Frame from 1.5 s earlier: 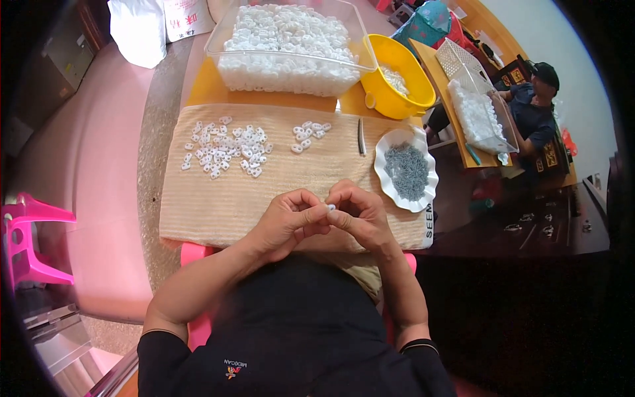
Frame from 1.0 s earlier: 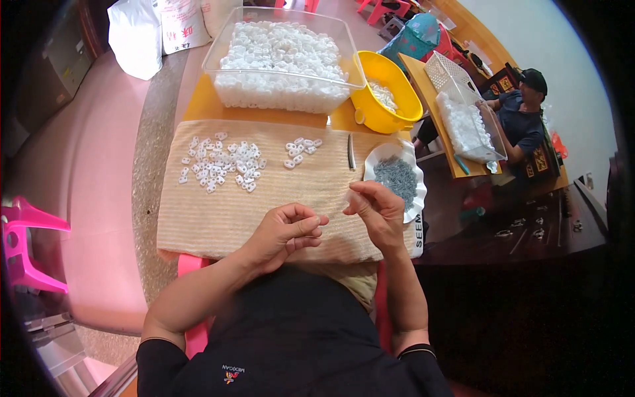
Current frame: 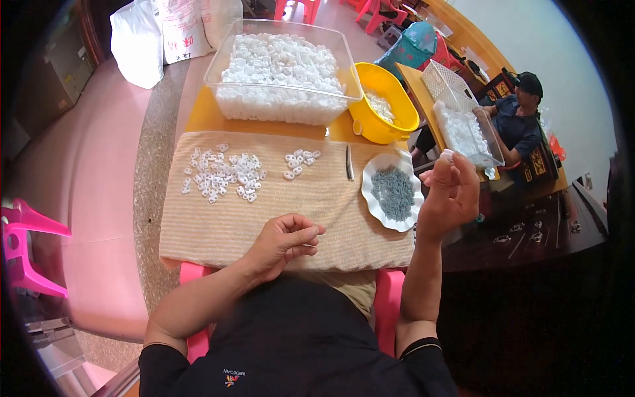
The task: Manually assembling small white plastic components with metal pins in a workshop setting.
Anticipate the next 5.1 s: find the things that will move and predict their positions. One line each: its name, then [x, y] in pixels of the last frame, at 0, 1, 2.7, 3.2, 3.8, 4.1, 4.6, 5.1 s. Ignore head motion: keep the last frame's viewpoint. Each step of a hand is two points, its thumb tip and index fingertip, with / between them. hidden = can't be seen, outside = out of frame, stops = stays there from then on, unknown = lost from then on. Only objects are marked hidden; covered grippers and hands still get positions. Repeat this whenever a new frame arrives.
small white plastic piece: [447, 155] [313, 164] [308, 167] stops
right hand: [440, 160]/[452, 152] [319, 168]/[318, 158] [318, 232]/[321, 225] [318, 227]/[316, 224] [382, 200]/[386, 192] [382, 197]/[383, 194] [382, 195]/[384, 197] [387, 196]/[389, 196]

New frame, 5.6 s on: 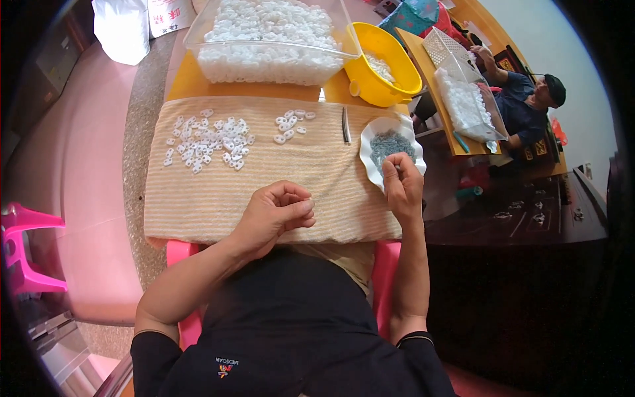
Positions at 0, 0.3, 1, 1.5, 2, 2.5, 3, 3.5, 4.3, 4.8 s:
right hand: [386, 161]/[384, 167] [346, 184]/[343, 191] [320, 205]/[319, 202] [322, 200]/[321, 201] [322, 200]/[320, 201] [321, 201]/[319, 202] stops

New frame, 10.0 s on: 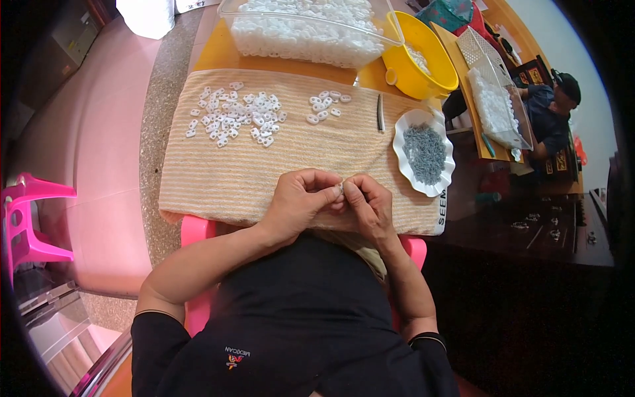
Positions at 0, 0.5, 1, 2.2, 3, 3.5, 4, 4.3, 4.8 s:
left hand: [340, 190]/[342, 185] [341, 192]/[344, 186] [338, 186]/[340, 181] [337, 188]/[341, 182] [336, 186]/[340, 180] [338, 184]/[341, 179] [336, 183]/[338, 177] [332, 178]/[335, 173] [333, 176]/[333, 170]
right hand: [347, 184]/[341, 191] [351, 183]/[343, 195] [353, 182]/[343, 187] [347, 185]/[341, 190] [351, 182]/[341, 186] [356, 180]/[344, 179] [359, 178]/[351, 176] [364, 156]/[359, 153] [356, 100]/[353, 91]

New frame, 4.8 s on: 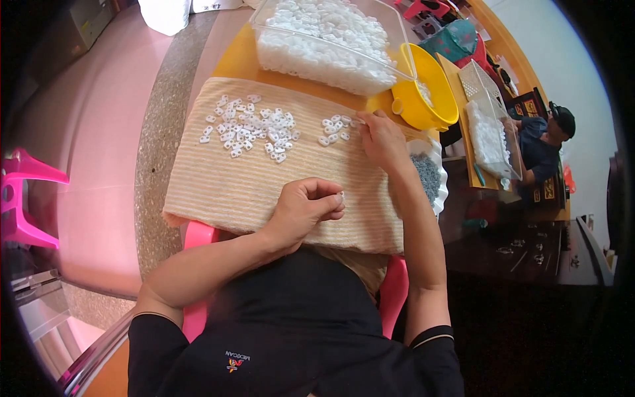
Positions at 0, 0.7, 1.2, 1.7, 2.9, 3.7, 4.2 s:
small white plastic piece: [356, 122] [368, 163] hidden hidden [356, 192] [355, 194] hidden
right hand: [364, 126]/[362, 117] [360, 162]/[361, 156] [362, 171]/[358, 163] [359, 170]/[359, 164] [355, 201]/[352, 183] [354, 202]/[350, 185] unknown

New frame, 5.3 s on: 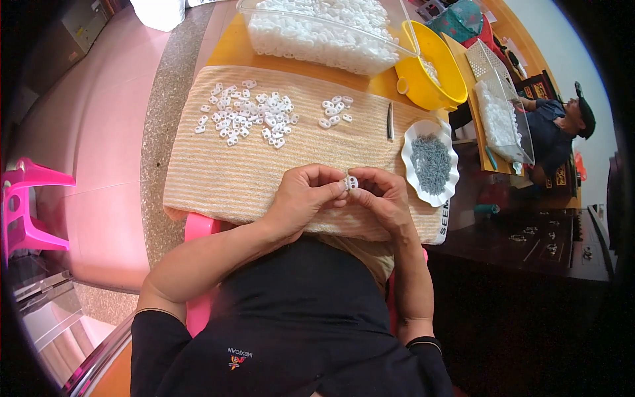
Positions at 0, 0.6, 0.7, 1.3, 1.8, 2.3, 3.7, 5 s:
small white plastic piece: [346, 184] [346, 184] [347, 185] [347, 187] [346, 189] [345, 191] [357, 202] [352, 190]
small white plastic piece: hidden [354, 183] [354, 183] [354, 187] [353, 190] [351, 193] [362, 204] [356, 191]
left hand: [344, 185]/[346, 181] [344, 185]/[346, 180] [344, 185]/[345, 181] [343, 189]/[347, 184] [343, 189]/[345, 186] [342, 190]/[344, 188] [352, 203]/[346, 200] [346, 186]/[345, 188]

